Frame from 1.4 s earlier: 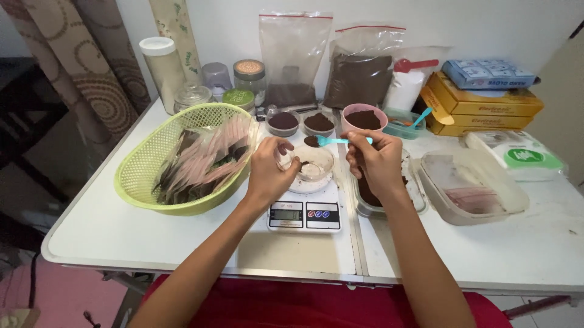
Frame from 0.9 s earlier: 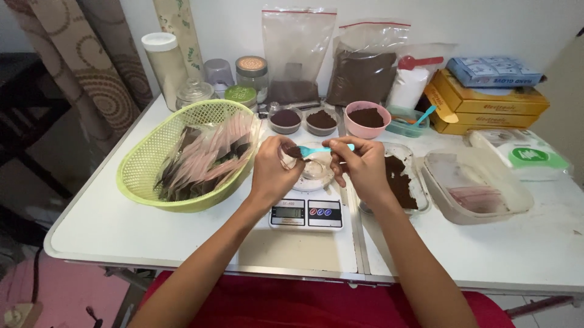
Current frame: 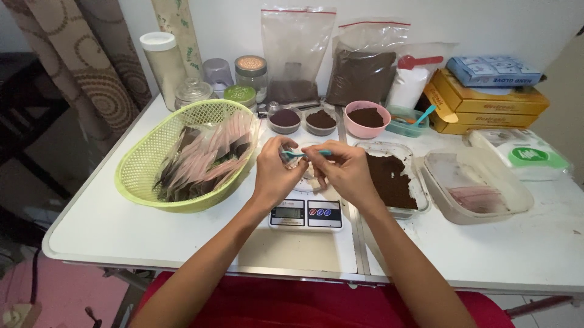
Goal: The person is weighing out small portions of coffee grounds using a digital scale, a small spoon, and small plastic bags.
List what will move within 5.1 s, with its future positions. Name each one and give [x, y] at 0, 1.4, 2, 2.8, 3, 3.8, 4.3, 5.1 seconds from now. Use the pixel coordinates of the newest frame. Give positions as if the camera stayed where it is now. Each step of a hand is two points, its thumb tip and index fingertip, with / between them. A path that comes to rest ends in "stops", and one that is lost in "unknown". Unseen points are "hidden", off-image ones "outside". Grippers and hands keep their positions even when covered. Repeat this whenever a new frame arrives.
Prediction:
turquoise plastic spoon: [306, 154] [317, 155] [321, 152] [331, 150] [333, 142] [318, 144] [314, 155] [320, 157]
small clear plastic weighing cup: [309, 169] [309, 169] [309, 169] [309, 169] [309, 169] [310, 151] [312, 150] [307, 141]
small clear zip bag of coffee grounds: [289, 159] [281, 153] [280, 153] [282, 154] [280, 156] [278, 160] [279, 159] [278, 154]
left hand: [303, 162]/[296, 148] [303, 152]/[287, 143] [302, 149]/[287, 144] [301, 149]/[288, 146] [296, 153]/[287, 147] [296, 153]/[290, 147] [297, 152]/[290, 147] [294, 147]/[290, 142]
right hand: [310, 152]/[306, 152] [325, 164]/[322, 158] [327, 160]/[323, 153] [334, 154]/[330, 152] [337, 152]/[332, 139] [327, 150]/[323, 147] [322, 161]/[318, 158] [323, 158]/[321, 157]

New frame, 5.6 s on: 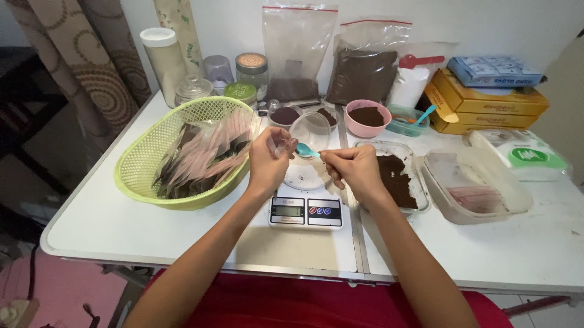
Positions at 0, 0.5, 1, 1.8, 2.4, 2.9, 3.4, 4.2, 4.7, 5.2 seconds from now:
turquoise plastic spoon: [316, 154] [323, 154] [332, 144] [304, 156] [415, 166] [415, 189] [421, 190] stops
small clear plastic weighing cup: [309, 134] [311, 151] [313, 155] [313, 155] [313, 155] [313, 155] [372, 145] [417, 118] [408, 118] [419, 134]
small clear zip bag of coffee grounds: [278, 149] [278, 159] [283, 155] [289, 158] [282, 156] [287, 156] [318, 160] [365, 147] [362, 148] [353, 162]
left hand: [297, 139]/[289, 138] [295, 148]/[293, 149] [291, 151]/[283, 134] [301, 160]/[290, 134] [292, 151]/[282, 135] [297, 155]/[291, 143] [338, 156]/[332, 146] [384, 139]/[378, 131] [379, 137]/[373, 132] [382, 149]/[379, 142]
right hand: [324, 159]/[321, 153] [338, 151]/[335, 153] [344, 143]/[341, 145] [304, 158]/[301, 151] [419, 155]/[417, 169] [428, 174]/[435, 186] [461, 152]/[463, 160] [449, 109]/[439, 114] [444, 110]/[430, 119] [409, 177]/[409, 101]

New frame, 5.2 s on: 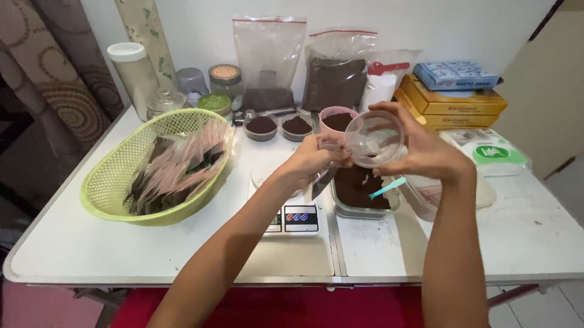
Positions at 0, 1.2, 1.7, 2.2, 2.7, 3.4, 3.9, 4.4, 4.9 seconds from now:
small clear plastic weighing cup: [374, 139] [337, 133] [337, 125] [279, 168] [284, 168] stops
small clear zip bag of coffee grounds: [326, 168] [339, 147] [285, 126] [260, 137] [293, 137] [285, 125] [253, 129] [193, 145] [128, 118]
left hand: [352, 154]/[349, 148] [364, 148]/[336, 128] [300, 120]/[284, 97] [268, 111]/[260, 114] [293, 120]/[292, 110] [279, 105]/[280, 101] [243, 103]/[246, 96] [179, 115]/[181, 109] [110, 80]/[102, 83]
right hand: [376, 180]/[372, 108] [363, 157]/[330, 125] [320, 128]/[344, 105] [264, 187]/[290, 139] [297, 123]/[301, 117] [295, 113]/[300, 111] [247, 96]/[247, 96] [185, 111]/[191, 115] [256, 91]/[257, 97]

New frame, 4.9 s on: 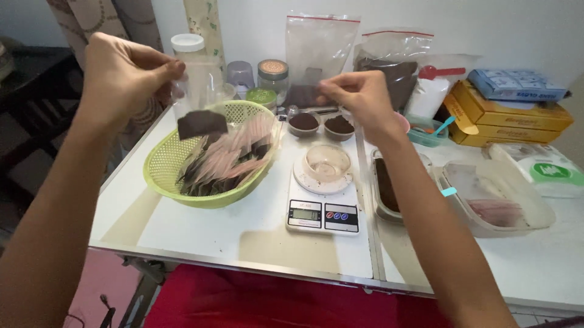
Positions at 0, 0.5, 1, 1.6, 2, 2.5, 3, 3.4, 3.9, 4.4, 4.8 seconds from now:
turquoise plastic spoon: [447, 192] [447, 192] [447, 192] [436, 176] [428, 167] [415, 173] [435, 159] [433, 157] [401, 144] [401, 133] [433, 158]
small clear zip bag of coffee grounds: [199, 101] [217, 127] hidden hidden hidden hidden hidden hidden hidden hidden hidden
left hand: [189, 65]/[181, 67] [234, 108]/[238, 104] [325, 148]/[333, 88] [330, 141]/[340, 134] [316, 135]/[330, 134] [310, 133]/[326, 137] [309, 134]/[325, 137] [309, 135]/[323, 139] stops
right hand: [318, 84]/[317, 91] [373, 104]/[363, 113] [410, 172]/[406, 168] [410, 168]/[414, 176] [414, 151]/[419, 170] [400, 163]/[408, 179] [431, 149]/[433, 160] [433, 143]/[439, 154] [405, 133]/[402, 142] [392, 126]/[385, 132] [429, 154]/[429, 160]

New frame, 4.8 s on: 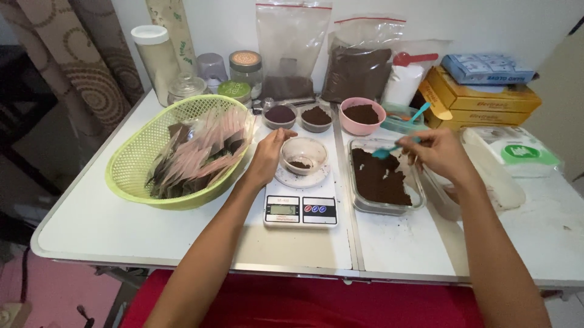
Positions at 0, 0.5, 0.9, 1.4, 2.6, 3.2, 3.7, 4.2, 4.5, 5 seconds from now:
turquoise plastic spoon: [394, 149] [384, 174] [391, 160] [377, 169] [404, 183] [401, 155] [401, 177] [393, 167] [407, 160] [406, 158]
right hand: [402, 143]/[403, 148] [379, 169]/[386, 181] [396, 151]/[392, 157] [380, 164]/[381, 169] [403, 175]/[397, 181] [404, 150]/[404, 153] [394, 169]/[399, 182] [390, 159]/[393, 173] [405, 149]/[406, 160] [410, 147]/[409, 155]

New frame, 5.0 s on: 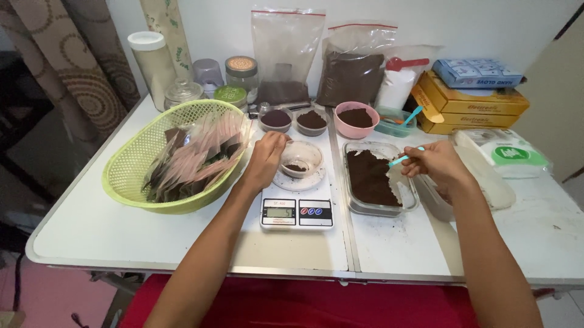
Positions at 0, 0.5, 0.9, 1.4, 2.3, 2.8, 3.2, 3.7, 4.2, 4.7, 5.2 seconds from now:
turquoise plastic spoon: [400, 160] [401, 158] [387, 143] [317, 156] [382, 173] [402, 150] [362, 144] [346, 137] [411, 136] [408, 145] [376, 179]
right hand: [403, 149]/[403, 157] [408, 147]/[407, 154] [402, 131]/[399, 137] [320, 156]/[318, 155] [382, 166]/[385, 178] [408, 140]/[407, 147] [378, 130]/[378, 139] [360, 129]/[352, 132] [426, 122]/[416, 132] [421, 130]/[411, 141] [376, 168]/[380, 180]

